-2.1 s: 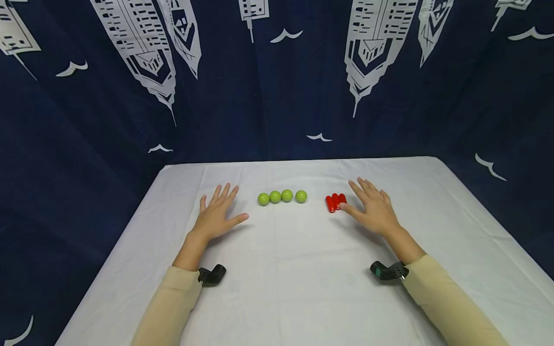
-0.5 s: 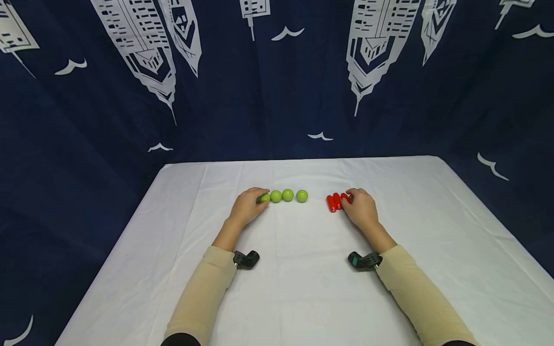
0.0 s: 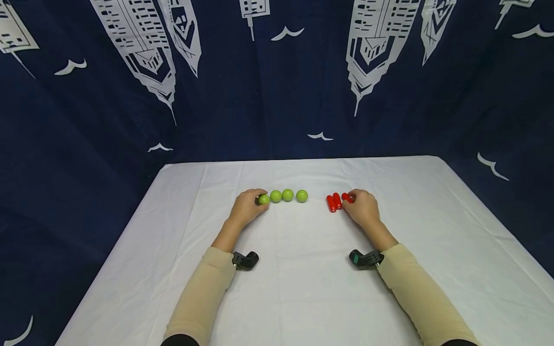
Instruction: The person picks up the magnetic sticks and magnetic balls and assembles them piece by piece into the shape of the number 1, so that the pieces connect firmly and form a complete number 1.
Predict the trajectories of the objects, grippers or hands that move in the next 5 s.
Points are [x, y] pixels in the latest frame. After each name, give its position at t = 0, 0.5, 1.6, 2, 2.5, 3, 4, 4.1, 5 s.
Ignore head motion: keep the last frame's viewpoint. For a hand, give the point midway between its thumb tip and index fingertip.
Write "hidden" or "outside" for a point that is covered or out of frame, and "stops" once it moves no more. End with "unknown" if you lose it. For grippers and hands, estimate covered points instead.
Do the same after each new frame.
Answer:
green magnetic ball: [264, 199] [265, 201] [279, 202] [283, 202] [283, 201] [283, 201] [281, 204] [281, 204] [274, 207]
red magnetic stick: [348, 198] [347, 196] [321, 201] [310, 207] [300, 213] [293, 217] [289, 215] [288, 215] [282, 218]
left hand: [273, 199] [275, 202] [288, 203] [291, 203] [291, 201] [291, 200] [287, 201] [284, 204] [289, 216]
right hand: [354, 199] [352, 196] [327, 199] [316, 204] [305, 210] [297, 214] [293, 214] [292, 214] [287, 216]

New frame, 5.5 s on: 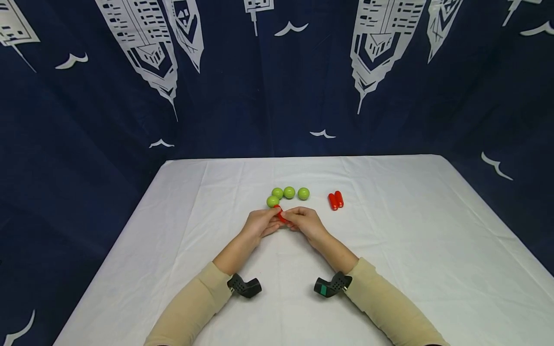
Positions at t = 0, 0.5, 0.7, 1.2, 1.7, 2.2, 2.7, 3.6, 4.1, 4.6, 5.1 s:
red magnetic stick: [281, 215] [273, 208] [272, 208] stops
left hand: [287, 211] [280, 206] [278, 206] stops
right hand: [289, 215] [291, 214] [293, 211] [297, 197] [297, 184] [289, 183] [285, 191] [282, 193] [282, 189] [286, 192] [286, 199]

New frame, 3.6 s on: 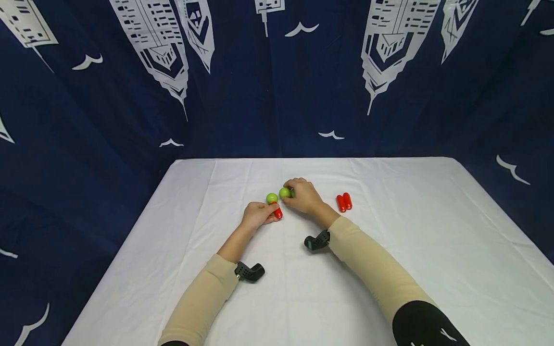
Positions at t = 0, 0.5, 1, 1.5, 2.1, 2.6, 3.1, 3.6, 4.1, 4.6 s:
green magnetic ball: [285, 193] [286, 190] [290, 193] [290, 199] [286, 209] [284, 214] [284, 220] [283, 222] [284, 222] [285, 217]
right hand: [290, 193] [290, 190] [294, 193] [294, 200] [292, 210] [290, 217] [289, 222] [289, 224] [289, 224] [291, 219]

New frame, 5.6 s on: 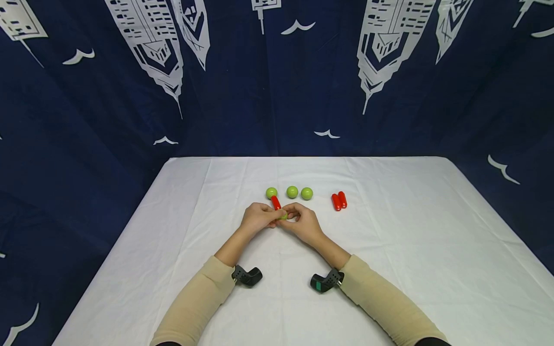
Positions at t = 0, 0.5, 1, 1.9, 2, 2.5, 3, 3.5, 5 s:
red magnetic stick: [343, 200] [343, 200] [343, 200] [343, 200] [342, 198] [343, 196] [346, 195] [341, 193] [302, 212]
right hand: [286, 216] [290, 211] [312, 199] [347, 193] [348, 193] [350, 195] [351, 195] [346, 193] [308, 209]

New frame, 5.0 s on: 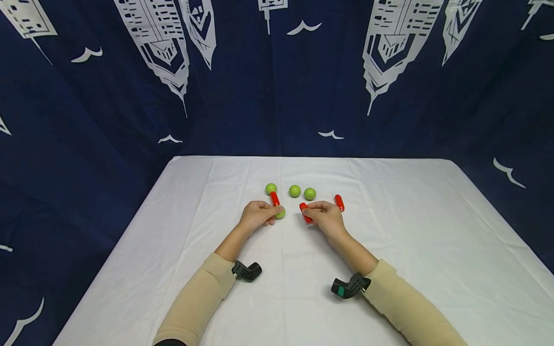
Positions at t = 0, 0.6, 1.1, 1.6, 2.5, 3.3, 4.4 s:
red magnetic stick: [306, 212] [293, 222] [286, 225] [283, 225] [282, 223] stops
left hand: [285, 211] [285, 211] [285, 211] [285, 211] [285, 210] [288, 223] [286, 218]
right hand: [311, 209] [297, 218] [291, 222] [289, 225] stops

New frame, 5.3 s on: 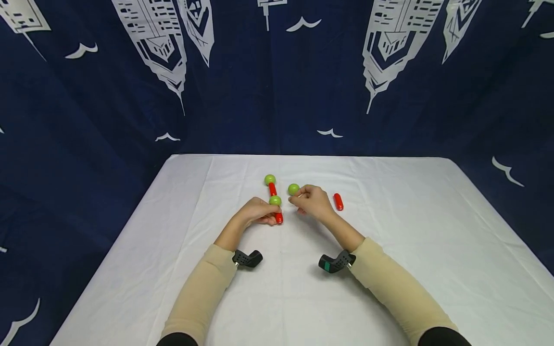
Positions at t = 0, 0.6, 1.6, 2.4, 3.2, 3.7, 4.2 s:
green magnetic ball: [293, 189] [293, 189] [293, 190] [296, 184] [298, 188] [295, 195] [289, 210]
right hand: [299, 198] [302, 181] [299, 190] [301, 187] [302, 190] [299, 197] [295, 213]

